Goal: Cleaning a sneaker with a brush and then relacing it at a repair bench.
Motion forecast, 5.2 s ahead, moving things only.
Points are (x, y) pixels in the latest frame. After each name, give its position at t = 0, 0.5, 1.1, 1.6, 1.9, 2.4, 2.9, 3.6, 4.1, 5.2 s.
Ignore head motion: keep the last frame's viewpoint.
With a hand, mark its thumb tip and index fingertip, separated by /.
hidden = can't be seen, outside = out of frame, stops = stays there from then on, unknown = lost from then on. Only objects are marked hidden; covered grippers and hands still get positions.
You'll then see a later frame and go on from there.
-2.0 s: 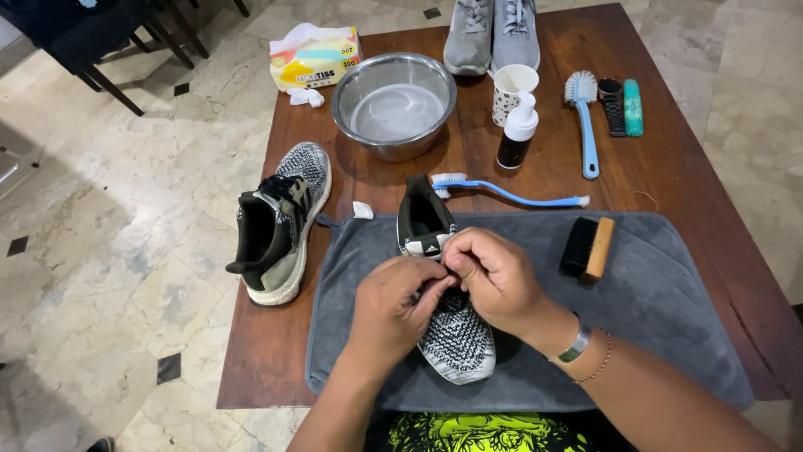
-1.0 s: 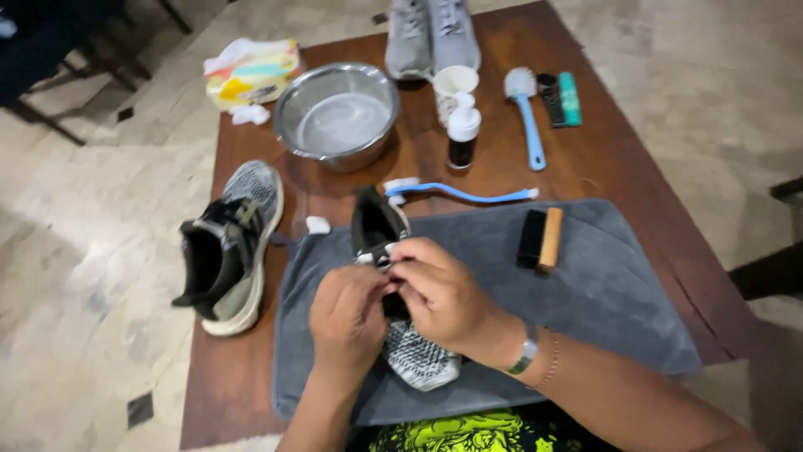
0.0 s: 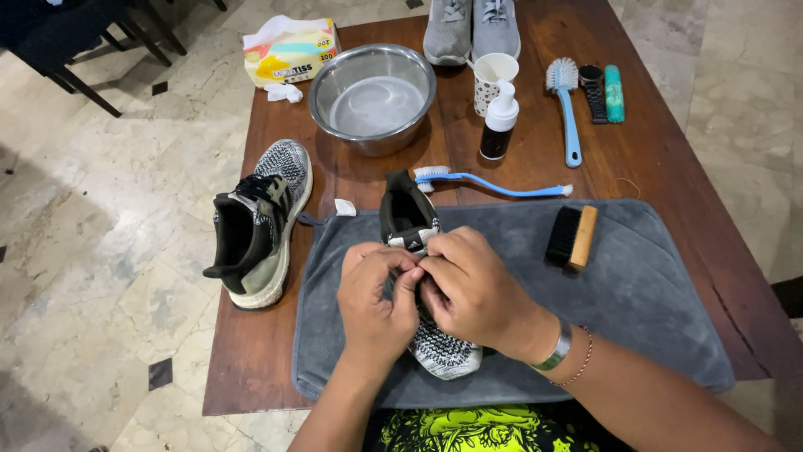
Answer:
black and white knit sneaker: (424, 279) (423, 279) (425, 279) (425, 280) (425, 281) (425, 280) (422, 278) (422, 280) (418, 289) (440, 261)
wooden brush with black bristles: (572, 236) (572, 236) (572, 236) (572, 236) (572, 236) (572, 236) (572, 236) (572, 236) (569, 239) (454, 306)
left hand: (421, 261)/(414, 270) (419, 261)/(415, 270) (415, 259)/(421, 256) (416, 264)/(417, 269) (416, 258)/(411, 271) (423, 263)/(418, 267) (387, 252)/(393, 253) (374, 250)/(384, 237) (442, 249)/(393, 254) (424, 253)/(418, 275)
right hand: (422, 270)/(421, 272) (436, 265)/(427, 267) (428, 260)/(424, 259) (432, 259)/(431, 264) (431, 262)/(433, 268) (431, 271)/(433, 270) (453, 253)/(449, 254) (455, 250)/(449, 239) (565, 278)/(582, 208) (456, 358)/(440, 287)

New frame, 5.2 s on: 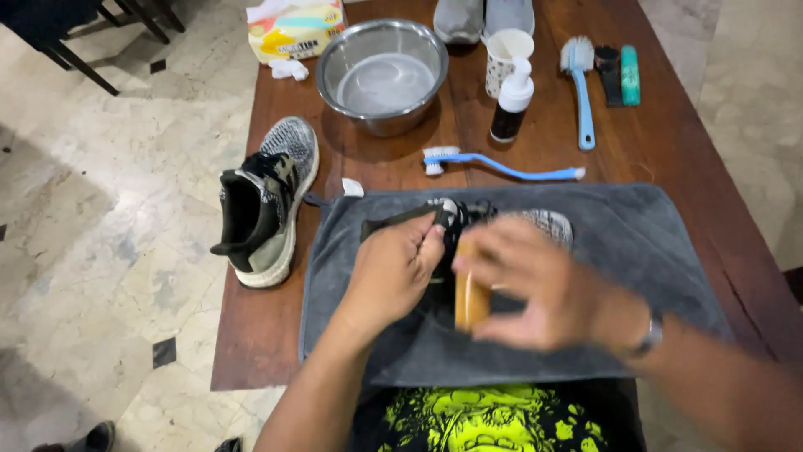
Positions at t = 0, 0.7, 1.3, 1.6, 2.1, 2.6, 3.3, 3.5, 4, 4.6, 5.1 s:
black and white knit sneaker: (454, 239) (457, 237) (476, 259) (473, 259) (477, 259) (475, 259) (468, 261) (467, 259) (425, 231) (421, 231) (456, 247)
wooden brush with black bristles: (469, 284) (491, 258) (564, 216) (568, 230) (597, 223) (540, 344) (607, 241) stops
left hand: (439, 230)/(431, 252) (438, 228)/(448, 222) (439, 230)/(421, 259) (441, 232)/(424, 258) (442, 231)/(424, 258) (443, 234)/(430, 255) (409, 278)/(396, 205) (416, 286)/(381, 252) (407, 286)/(381, 309) (436, 296)/(423, 273) (423, 342)/(414, 309)
right hand: (469, 335)/(457, 263) (492, 309)/(485, 240) (554, 246)/(570, 184) (553, 257)/(566, 220) (580, 262)/(603, 195) (540, 394)/(525, 318) (591, 267)/(617, 213) (595, 264)/(622, 211) (586, 273)/(611, 212) stops

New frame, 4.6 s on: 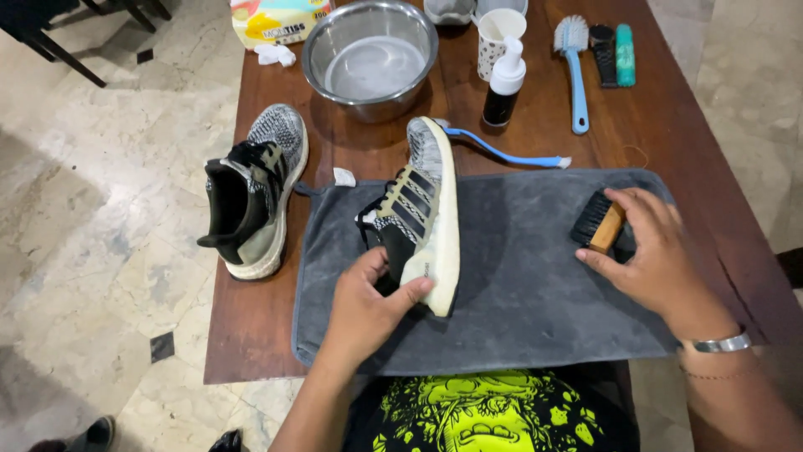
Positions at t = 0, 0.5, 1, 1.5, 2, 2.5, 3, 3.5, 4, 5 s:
black and white knit sneaker: (414, 216) (449, 231) (449, 250) (479, 249) (478, 256) (472, 264) (469, 266) (469, 245) (486, 250) (442, 232)
wooden brush with black bristles: (600, 223) (600, 224) (602, 224) (603, 222) (609, 221) (517, 207) (517, 217) (467, 288) (447, 352) (628, 231)
left hand: (430, 282)/(417, 259) (417, 327)/(407, 294) (417, 342)/(376, 238) (403, 302)/(429, 286) (445, 336)/(427, 244) (459, 349)/(437, 252) (461, 351)/(435, 256) (458, 348)/(431, 258) (444, 329)/(433, 260) (392, 297)/(377, 244)
right hand: (581, 254)/(606, 194) (583, 255)/(606, 195) (584, 255)/(609, 194) (587, 252)/(611, 191) (600, 254)/(631, 196) (484, 227)/(522, 188) (483, 234)/(515, 228) (444, 341)/(448, 282) (430, 426)/(424, 348) (651, 237)/(640, 209)

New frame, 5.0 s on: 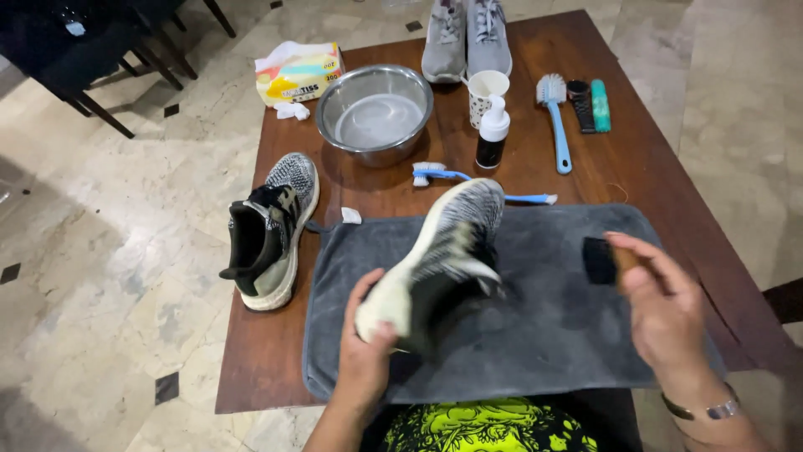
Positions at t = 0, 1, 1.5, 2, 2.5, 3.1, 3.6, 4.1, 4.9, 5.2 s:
black and white knit sneaker: (439, 264) (456, 283) (442, 275) (447, 275) (437, 271) (441, 274) (449, 277) (447, 275) stops
wooden brush with black bristles: (607, 261) (593, 280) (591, 277) (470, 337) (444, 376) (472, 274) (512, 231) (518, 251) (526, 253) (467, 375)
left hand: (394, 324)/(381, 276) (421, 332)/(406, 282) (388, 308)/(380, 281) (396, 315)/(391, 315) (384, 310)/(385, 311) (393, 318)/(400, 318) (398, 319)/(404, 318) (388, 315)/(397, 312) (388, 315)/(395, 312) (380, 310)/(390, 310)
right hand: (628, 266)/(617, 241) (574, 303)/(590, 263) (579, 297)/(603, 254) (450, 390)/(474, 326) (430, 441)/(440, 367) (450, 304)/(474, 261) (483, 261)/(520, 214) (489, 282)/(520, 234) (498, 277)/(519, 241) (463, 445)/(446, 366)

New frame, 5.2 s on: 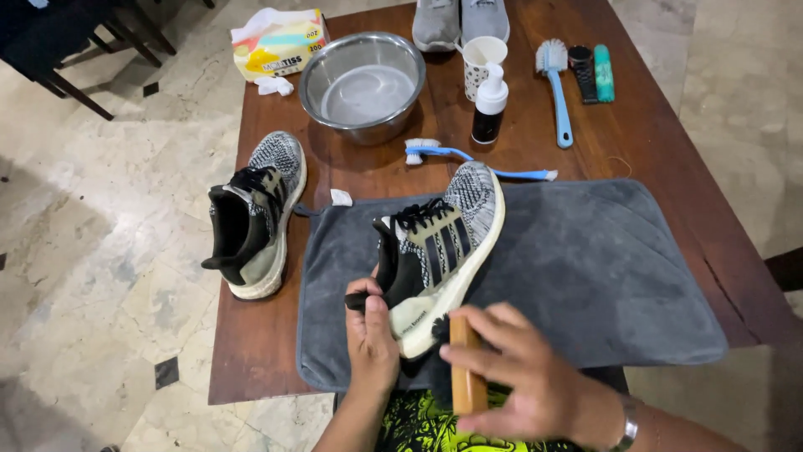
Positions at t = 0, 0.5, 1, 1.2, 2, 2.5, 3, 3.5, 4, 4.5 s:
black and white knit sneaker: (437, 255) (433, 252) (431, 252) (435, 253) (434, 255) (433, 246) (434, 250) (432, 250) (449, 255) (481, 261)
wooden brush with black bristles: (463, 363) (467, 360) (475, 292) (462, 335) (512, 180) (515, 159) (509, 167) (463, 260) (543, 205) (596, 246)
left hand: (371, 297)/(383, 296) (366, 294)/(378, 292) (365, 295)/(379, 294) (369, 295)/(380, 296) (374, 296)/(386, 298) (378, 294)/(389, 299) (372, 296)/(384, 298) (382, 300)/(393, 302) (409, 309)/(396, 297) (467, 344)/(438, 277)
right hand: (459, 435)/(440, 354) (459, 422)/(454, 349) (462, 336)/(463, 277) (450, 393)/(441, 331) (491, 215)/(504, 168) (497, 188)/(508, 149) (504, 199)/(506, 147) (439, 301)/(452, 255) (525, 236)/(549, 184) (576, 275)/(609, 211)

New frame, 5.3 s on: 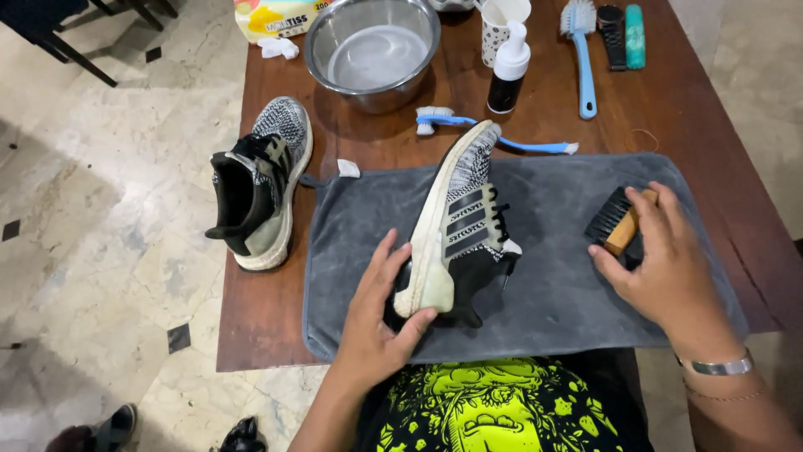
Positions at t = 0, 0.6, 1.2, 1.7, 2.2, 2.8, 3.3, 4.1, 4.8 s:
wooden brush with black bristles: (621, 221) (620, 224) (621, 224) (621, 224) (620, 222) (618, 224) (619, 224) (537, 245) (470, 241)
left hand: (432, 311)/(409, 249) (430, 321)/(444, 267) (429, 302)/(442, 275) (435, 321)/(432, 302) (434, 308)/(387, 239) (442, 297)/(412, 257) (422, 271)/(393, 235) (411, 285)/(397, 244) (434, 292)/(409, 246)
right hand: (595, 251)/(629, 191) (594, 253)/(625, 197) (594, 255)/(625, 199) (596, 253)/(629, 195) (595, 251)/(629, 194) (594, 253)/(641, 187) (593, 252)/(637, 187) (529, 296)/(549, 211) (441, 273)/(473, 229)

